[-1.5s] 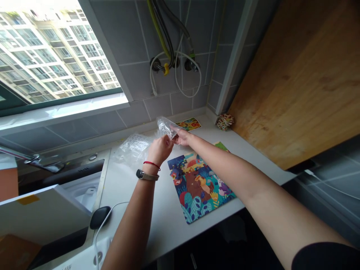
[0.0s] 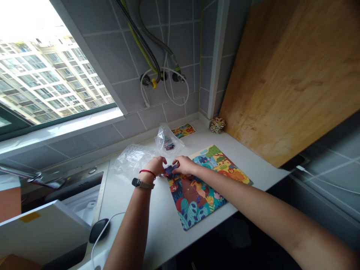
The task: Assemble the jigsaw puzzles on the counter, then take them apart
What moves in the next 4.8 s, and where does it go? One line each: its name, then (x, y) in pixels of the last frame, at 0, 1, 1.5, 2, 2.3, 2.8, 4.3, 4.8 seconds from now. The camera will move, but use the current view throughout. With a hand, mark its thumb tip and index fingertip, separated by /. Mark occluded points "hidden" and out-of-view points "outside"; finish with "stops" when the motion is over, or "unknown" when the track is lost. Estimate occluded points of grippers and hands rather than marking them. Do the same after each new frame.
stack of dark blue puzzle pieces: (171, 170) (167, 173) (183, 168) (186, 169) (197, 162) (222, 157) (224, 157) (226, 156)
right hand: (172, 174)/(172, 165) (169, 179)/(167, 168) (180, 173)/(180, 165) (181, 173)/(182, 164) (192, 163)/(194, 162) (217, 156)/(216, 153) (220, 154)/(217, 155) (223, 153)/(218, 154)

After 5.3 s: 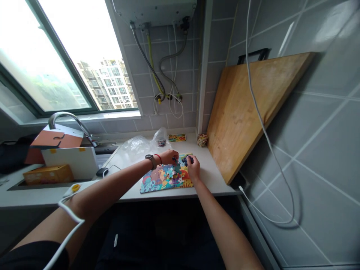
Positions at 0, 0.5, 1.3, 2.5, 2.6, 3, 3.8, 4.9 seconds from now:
stack of dark blue puzzle pieces: (190, 160) (190, 159) (193, 160) (174, 156) (175, 156) (175, 157) stops
left hand: (175, 166)/(177, 161) (176, 161)/(175, 158) (180, 174)/(182, 168) (174, 163)/(176, 147) (175, 163)/(176, 147) (178, 162)/(175, 145) (167, 146)/(175, 144) (173, 148)/(176, 147)
right hand: (188, 156)/(187, 157) (191, 156)/(190, 155) (193, 156)/(195, 155) (174, 156)/(174, 155) (176, 157)/(175, 154) (177, 158)/(174, 157) (174, 161)/(173, 159) (174, 163)/(172, 158)

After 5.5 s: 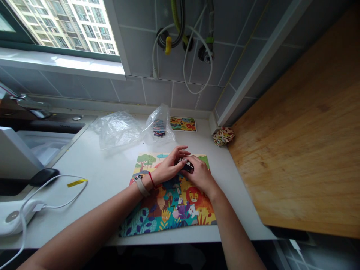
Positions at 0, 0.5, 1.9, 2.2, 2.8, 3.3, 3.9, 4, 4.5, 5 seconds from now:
stack of dark blue puzzle pieces: (187, 166) (188, 166) (187, 207) (182, 216) (184, 216) (183, 214) stops
dark red and teal puzzle section: hidden hidden (138, 189) (136, 189) (142, 186) (149, 180) (151, 178) (149, 177) (147, 171) (145, 167)
left hand: (187, 161)/(189, 148) (184, 158)/(190, 149) (131, 227)/(144, 175) (131, 209)/(144, 175) (141, 177)/(141, 169) (154, 171)/(152, 159) (151, 169)/(148, 158) (150, 168)/(148, 158) (151, 162)/(147, 158) (148, 161)/(144, 151)
right hand: (181, 169)/(180, 160) (182, 168)/(181, 163) (189, 221)/(186, 204) (186, 234)/(181, 210) (185, 232)/(185, 212) (185, 233)/(184, 210) (183, 233)/(182, 208) stops

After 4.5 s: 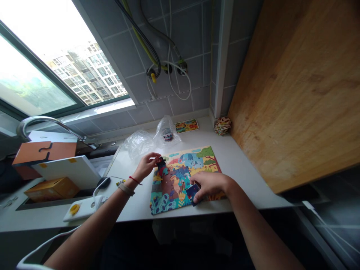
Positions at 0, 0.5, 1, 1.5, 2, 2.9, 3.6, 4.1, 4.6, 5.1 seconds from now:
stack of dark blue puzzle pieces: (192, 192) (193, 192) (193, 192) (191, 180) (187, 174) (192, 169) (190, 158) (190, 157) (190, 159) (193, 154)
dark red and teal puzzle section: (163, 167) (160, 164) (160, 164) (168, 161) (171, 169) (179, 171) (182, 153) hidden hidden hidden
left hand: (162, 158)/(160, 158) (161, 158)/(157, 153) (162, 158)/(158, 157) (168, 157)/(164, 158) (173, 165)/(168, 166) (179, 170)/(175, 166) (180, 144)/(182, 149) (182, 150)/(188, 152) (183, 154)/(186, 153) (164, 211)/(164, 173)
right hand: (194, 205)/(194, 190) (194, 205)/(194, 190) (193, 205)/(194, 190) (187, 190)/(189, 180) (186, 180)/(186, 172) (190, 175)/(189, 167) (183, 162)/(185, 154) (183, 159)/(186, 153) (182, 161)/(185, 156) (187, 155)/(191, 152)

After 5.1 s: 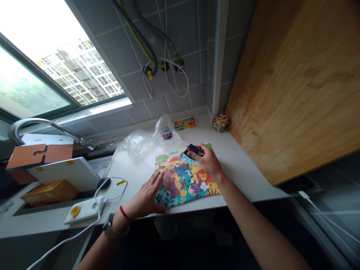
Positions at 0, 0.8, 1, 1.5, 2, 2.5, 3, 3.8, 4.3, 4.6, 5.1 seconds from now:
stack of dark blue puzzle pieces: (193, 151) (193, 153) (191, 156) (198, 193) (199, 188) (201, 191) (193, 193) (187, 189) (191, 182) (193, 191) (197, 182)
teal leaf-patterned puzzle section: (164, 199) (158, 193) (155, 194) (148, 199) (148, 199) (150, 193) (149, 190) (146, 189) (146, 190) (147, 190) (160, 170)
left hand: (166, 207)/(165, 171) (159, 197)/(162, 180) (158, 197)/(161, 182) (160, 197)/(161, 184) (162, 197)/(164, 187) (161, 195)/(164, 191) (158, 197)/(160, 193) (154, 196)/(158, 194) (151, 194)/(155, 194) (153, 191)/(155, 188) (166, 172)/(165, 170)
right hand: (187, 152)/(191, 149) (188, 154)/(191, 151) (187, 157)/(191, 153) (195, 200)/(197, 188) (197, 198)/(200, 182) (196, 200)/(203, 185) (184, 199)/(193, 190) (178, 195)/(188, 184) (181, 184)/(192, 175) (185, 194)/(193, 183) (191, 188)/(193, 178)

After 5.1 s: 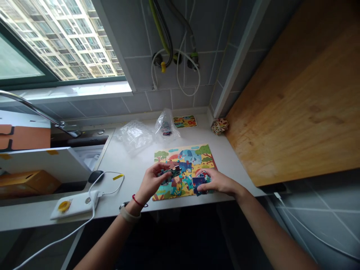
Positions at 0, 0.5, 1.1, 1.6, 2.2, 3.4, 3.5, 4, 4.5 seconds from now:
stack of dark blue puzzle pieces: (200, 183) (199, 166) (189, 141) (190, 142) stops
teal leaf-patterned puzzle section: (170, 172) (187, 164) hidden hidden hidden hidden hidden hidden hidden
brown bear puzzle section: (171, 172) (171, 172) (171, 172) (171, 172) (170, 171) (168, 170) (168, 169) (166, 170) (163, 172)
left hand: (172, 172)/(169, 169) (190, 165)/(184, 161) (181, 138)/(177, 133) (181, 169)/(178, 144) (169, 178)/(181, 154) (169, 176)/(173, 165) (169, 175)/(172, 166) (167, 175)/(168, 165) (162, 176)/(163, 170)
right hand: (197, 189)/(195, 178) (195, 168)/(194, 161) (190, 142)/(186, 138) stops

